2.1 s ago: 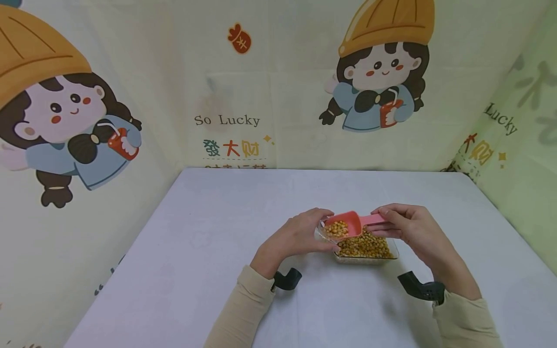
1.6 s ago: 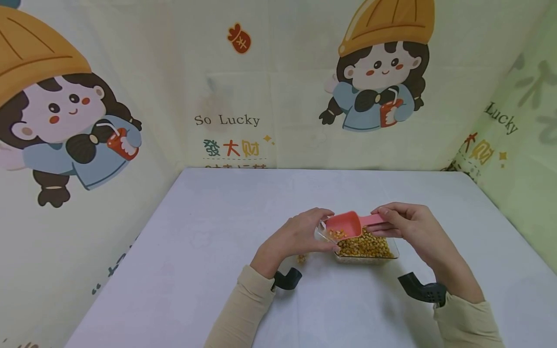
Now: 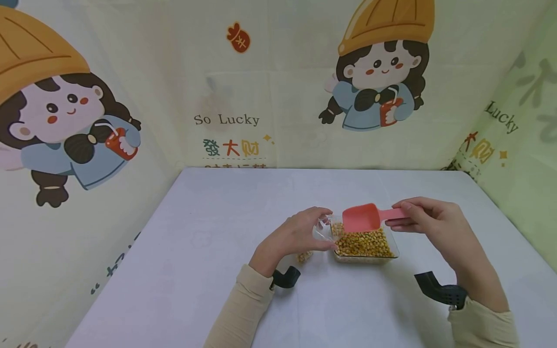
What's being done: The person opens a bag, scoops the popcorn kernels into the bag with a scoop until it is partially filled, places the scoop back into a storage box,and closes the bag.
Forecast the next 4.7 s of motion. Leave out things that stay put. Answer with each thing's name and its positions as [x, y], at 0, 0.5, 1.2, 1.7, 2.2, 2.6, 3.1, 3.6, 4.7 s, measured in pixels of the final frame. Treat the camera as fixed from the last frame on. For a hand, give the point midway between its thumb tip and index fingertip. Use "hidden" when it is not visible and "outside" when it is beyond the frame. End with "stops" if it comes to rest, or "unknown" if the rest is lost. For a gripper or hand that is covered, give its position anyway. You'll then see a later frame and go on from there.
pink plastic scoop: [370, 217] [379, 217] [383, 222] [383, 229] [381, 229] [381, 230] [377, 232] stops
right hand: [399, 207] [410, 205] [408, 209] [404, 216] [401, 219] [400, 220] [394, 222] [394, 219] [393, 218]

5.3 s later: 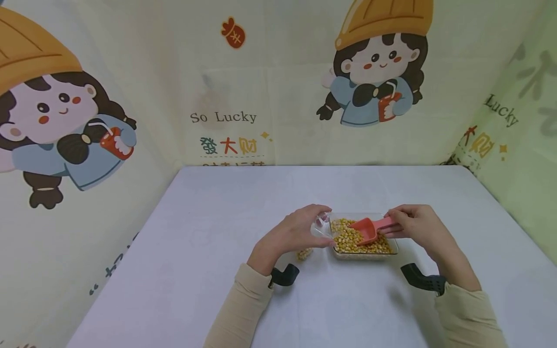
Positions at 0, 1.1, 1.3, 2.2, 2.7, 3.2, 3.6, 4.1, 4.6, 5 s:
pink plastic scoop: [370, 229] [372, 229] [373, 229] [375, 227] [376, 227] [378, 221] [373, 219] [364, 220] [359, 221] [356, 222]
right hand: [389, 215] [393, 216] [395, 216] [396, 216] [400, 215] [404, 210] [401, 207] [391, 207] [384, 208] [384, 208]

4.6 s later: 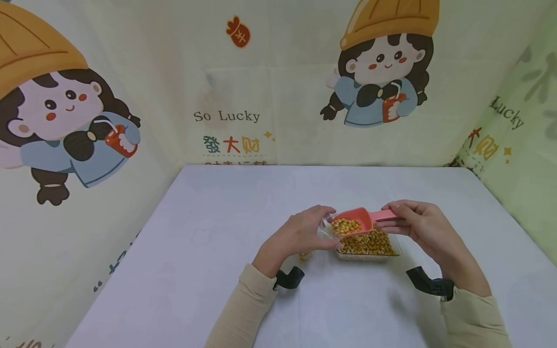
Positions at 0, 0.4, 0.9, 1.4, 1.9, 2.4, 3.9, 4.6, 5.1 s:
pink plastic scoop: [362, 221] [359, 222] [359, 220] [368, 215] [373, 215] [378, 214] [395, 221] stops
small clear plastic bag: [321, 236] [321, 236] [321, 236] [320, 235] [319, 235] [318, 235] [314, 231] [313, 233] [308, 232]
left hand: [340, 230] [340, 231] [339, 230] [338, 230] [333, 228] [334, 228] [327, 219] [326, 222] [318, 217]
right hand: [387, 210] [387, 209] [387, 208] [399, 203] [404, 205] [409, 204] [422, 206] stops

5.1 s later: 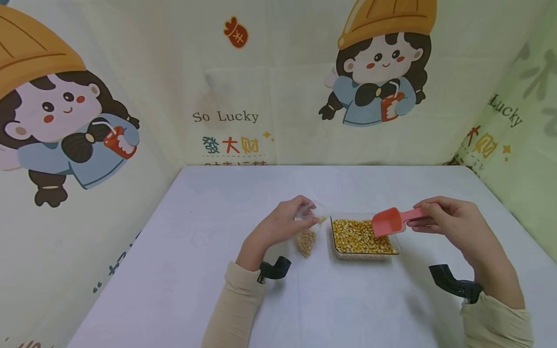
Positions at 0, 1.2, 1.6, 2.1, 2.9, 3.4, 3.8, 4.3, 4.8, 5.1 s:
pink plastic scoop: [395, 220] [392, 222] [387, 223] [382, 226] [379, 227] stops
left hand: [317, 216] [326, 224] stops
right hand: [421, 206] [412, 210] [405, 212] [401, 213] [401, 215] [400, 216] [394, 216] [396, 216] [399, 216] [401, 216]

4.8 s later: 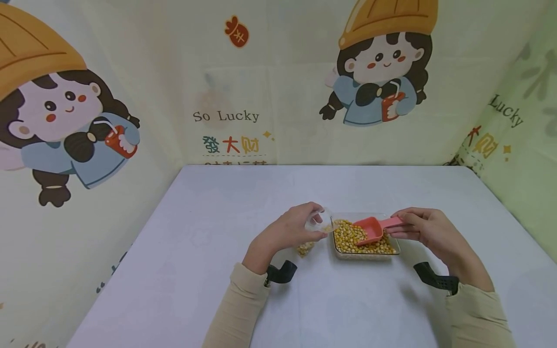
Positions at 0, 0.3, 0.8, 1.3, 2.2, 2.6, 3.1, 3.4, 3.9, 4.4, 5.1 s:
pink plastic scoop: [374, 228] [376, 229] [377, 228] [378, 227] [379, 218] [371, 217] [364, 219] stops
right hand: [398, 216] [401, 216] [401, 218] [403, 217] [409, 208] [402, 206] [394, 208] [391, 209] stops

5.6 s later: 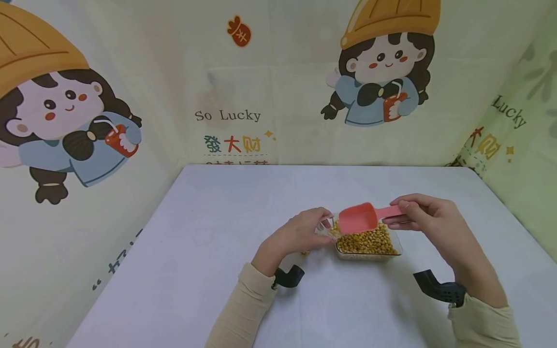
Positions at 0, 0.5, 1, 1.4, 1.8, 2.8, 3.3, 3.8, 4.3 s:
pink plastic scoop: [367, 217] [377, 213] [381, 213] [383, 215] [387, 218] [396, 223] [393, 226] [390, 228] [385, 230]
right hand: [397, 205] [410, 201] [413, 202] [415, 203] [416, 205] [418, 211] [414, 212] [411, 214] [404, 216]

